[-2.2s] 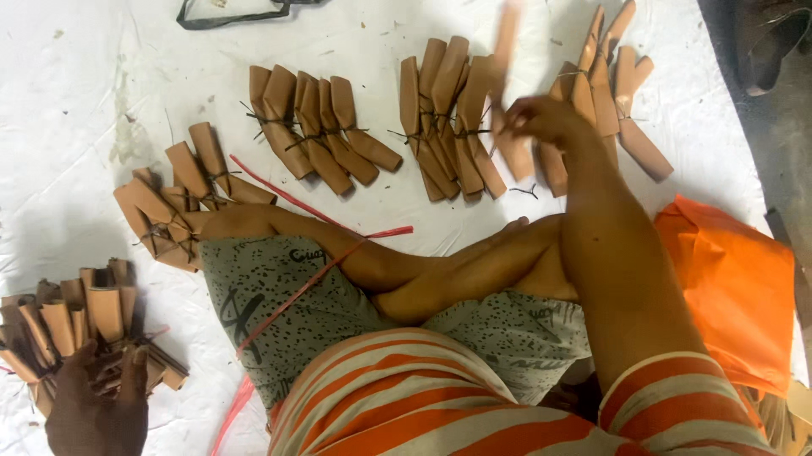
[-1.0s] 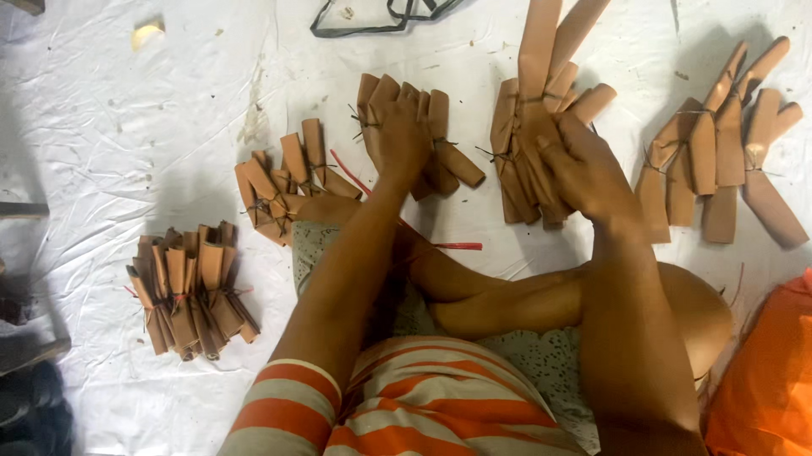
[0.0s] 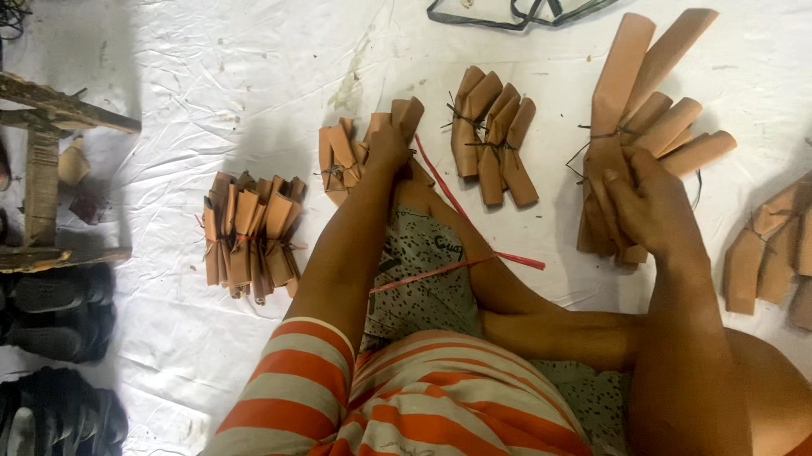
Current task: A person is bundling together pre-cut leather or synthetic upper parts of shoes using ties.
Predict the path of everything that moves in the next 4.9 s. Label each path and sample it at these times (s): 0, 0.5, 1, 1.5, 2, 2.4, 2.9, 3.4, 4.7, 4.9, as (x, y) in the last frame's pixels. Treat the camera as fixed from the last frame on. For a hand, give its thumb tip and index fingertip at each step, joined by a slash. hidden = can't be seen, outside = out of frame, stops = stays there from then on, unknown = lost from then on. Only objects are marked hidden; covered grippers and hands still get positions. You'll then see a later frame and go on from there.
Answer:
bundle of long tan leather shoe pieces: (609, 133) (588, 137) (531, 137) (505, 170) (390, 241) (313, 294) (360, 282) (355, 266) (414, 302) (404, 286)
bundle of short tan leather shoe pieces: (401, 137) (401, 97) (495, 134) (502, 164) (393, 235) (310, 292) (357, 279) hidden hidden hidden
red plastic tie string: (425, 275) (425, 275) (425, 275) (400, 283) (381, 289) (369, 293) (385, 289) (370, 304) (397, 295) (405, 271)
left hand: (409, 145)/(392, 126) (406, 109)/(403, 104) (508, 149)/(510, 146) (504, 179)/(511, 177) (387, 253)/(391, 241) (314, 298)/(323, 280) (350, 278)/(371, 268) (361, 282)/(346, 253) (402, 306)/(402, 295) (391, 299)/(392, 293)
right hand: (614, 171)/(618, 176) (585, 172)/(595, 145) (535, 208)/(536, 156) (504, 217)/(508, 186) (393, 299)/(397, 264) (388, 282)/(393, 280) (409, 277)/(412, 274) (410, 314)/(415, 308) (411, 261)/(404, 267) (411, 259)/(420, 263)

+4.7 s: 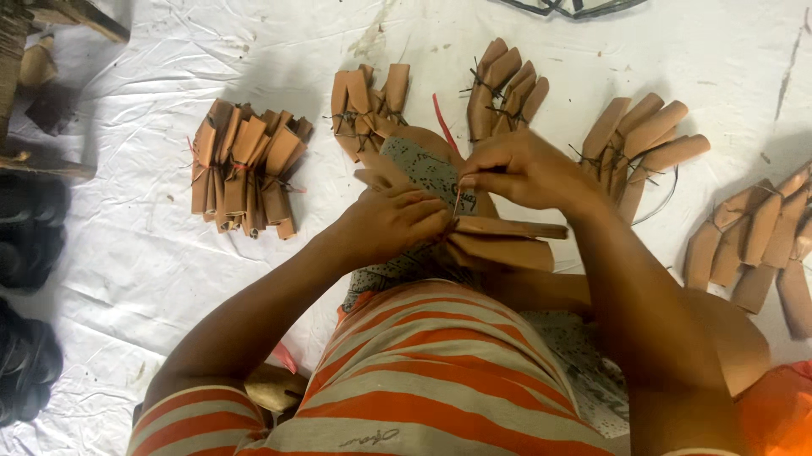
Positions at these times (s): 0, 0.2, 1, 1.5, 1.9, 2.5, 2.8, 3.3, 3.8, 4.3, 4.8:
bundle of long tan leather shoe pieces: (454, 225) (443, 212) (424, 220) (428, 214) (444, 213) (427, 206) (420, 205) (426, 207) (424, 202) (436, 201) (433, 204)
red plastic tie string: (457, 203) (448, 197) (429, 213) (424, 206) (446, 214) (428, 211) (419, 208) (424, 206) (420, 202) (432, 202) (428, 210)
left hand: (441, 230)/(444, 218) (437, 217)/(436, 213) (401, 212)/(406, 209) (428, 204)/(420, 214) (442, 212)/(436, 215) (417, 212)/(414, 214) (408, 200)/(410, 209) (425, 210)/(422, 214) (418, 198)/(414, 207) (428, 203)/(431, 197) (423, 202)/(422, 211)
right hand: (465, 181)/(456, 186) (450, 190)/(454, 199) (443, 193)/(448, 209) (445, 199)/(448, 214) (464, 201)/(468, 214) (443, 202)/(459, 209) (434, 204)/(446, 214) (438, 192)/(442, 200) (430, 205)/(435, 207) (441, 199)/(444, 201) (448, 197)/(447, 194)

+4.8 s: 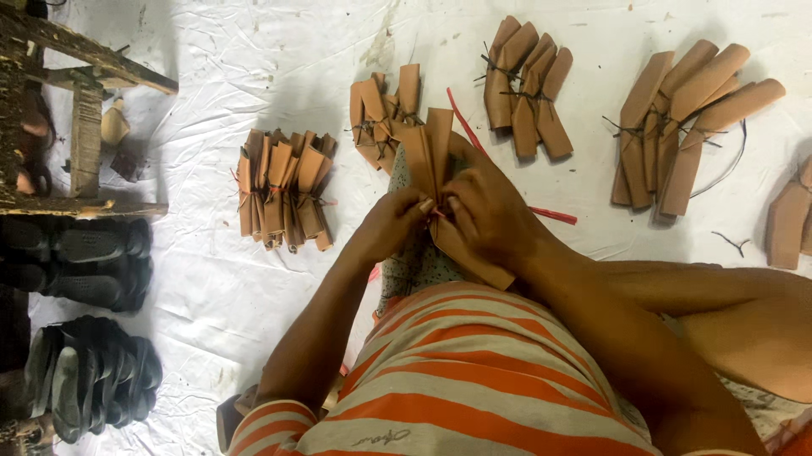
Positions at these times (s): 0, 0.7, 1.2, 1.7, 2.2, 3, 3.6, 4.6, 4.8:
bundle of long tan leather shoe pieces: (438, 205) (431, 209) (434, 214) (405, 186) (419, 201) (430, 209) (427, 205) stops
red plastic tie string: (438, 210) (435, 209) (440, 210) (416, 191) (420, 209) (425, 206) (422, 205) (425, 203) (426, 199)
left hand: (431, 203)/(433, 212) (425, 206)/(430, 214) (423, 214)/(421, 219) (394, 172)/(389, 175) (409, 192)/(403, 200) (433, 219)/(433, 217) (417, 214)/(422, 210) (425, 216)/(428, 208) (427, 211)/(429, 210)
right hand: (448, 197)/(446, 194) (434, 220)/(449, 200) (455, 197)/(467, 201) (431, 200)/(441, 209) (435, 231)/(436, 239) (432, 199)/(438, 212) (430, 210)/(426, 203) (432, 210)/(438, 212) (431, 211)/(438, 212)

